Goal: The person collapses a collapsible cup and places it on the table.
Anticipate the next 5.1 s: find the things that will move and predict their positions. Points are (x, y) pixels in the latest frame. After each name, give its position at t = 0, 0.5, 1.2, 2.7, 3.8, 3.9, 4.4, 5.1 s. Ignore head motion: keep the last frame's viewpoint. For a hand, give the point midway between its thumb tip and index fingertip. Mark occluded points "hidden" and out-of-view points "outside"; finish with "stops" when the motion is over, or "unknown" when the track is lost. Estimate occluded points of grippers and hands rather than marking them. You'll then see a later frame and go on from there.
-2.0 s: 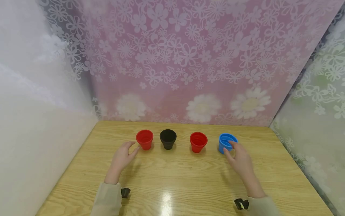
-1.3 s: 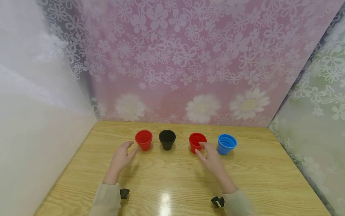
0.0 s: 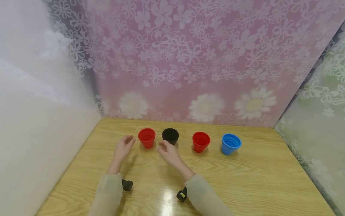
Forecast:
red collapsible cup: (147, 138) (147, 138) (147, 138) (171, 147) (185, 161) (184, 163) (182, 161) (185, 157)
left hand: (138, 137) (140, 133) (143, 134) (166, 145) (179, 152) (178, 152) (177, 150) (182, 148)
right hand: (161, 144) (159, 137) (158, 136) (181, 144) (196, 150) (196, 150) (195, 151) (198, 150)

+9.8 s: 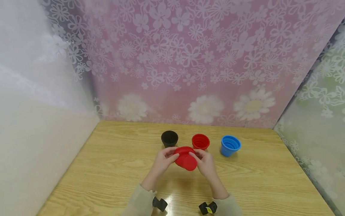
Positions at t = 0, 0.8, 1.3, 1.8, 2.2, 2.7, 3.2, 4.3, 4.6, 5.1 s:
red collapsible cup: (185, 158) (183, 154) (184, 154) (186, 150) (185, 150) (182, 146) (183, 146) (183, 153) (183, 152) (182, 145)
left hand: (183, 151) (181, 148) (181, 148) (182, 147) (183, 147) (178, 143) (180, 144) (179, 148) (179, 147) (177, 143)
right hand: (193, 152) (195, 151) (195, 150) (198, 147) (197, 146) (193, 146) (194, 146) (194, 150) (194, 148) (195, 145)

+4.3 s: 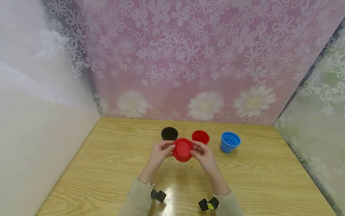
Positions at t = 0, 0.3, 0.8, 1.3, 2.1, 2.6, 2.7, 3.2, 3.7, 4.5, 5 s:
red collapsible cup: (183, 150) (183, 149) (181, 142) (182, 142) (181, 150) (183, 140) (184, 140) (184, 144) (182, 149) (183, 152) (184, 151)

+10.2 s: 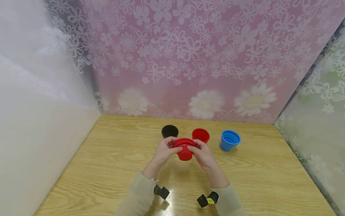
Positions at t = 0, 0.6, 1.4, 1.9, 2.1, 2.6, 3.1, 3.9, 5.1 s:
left hand: (185, 144) (184, 143) (184, 141) (182, 140) (183, 140) (182, 140) stops

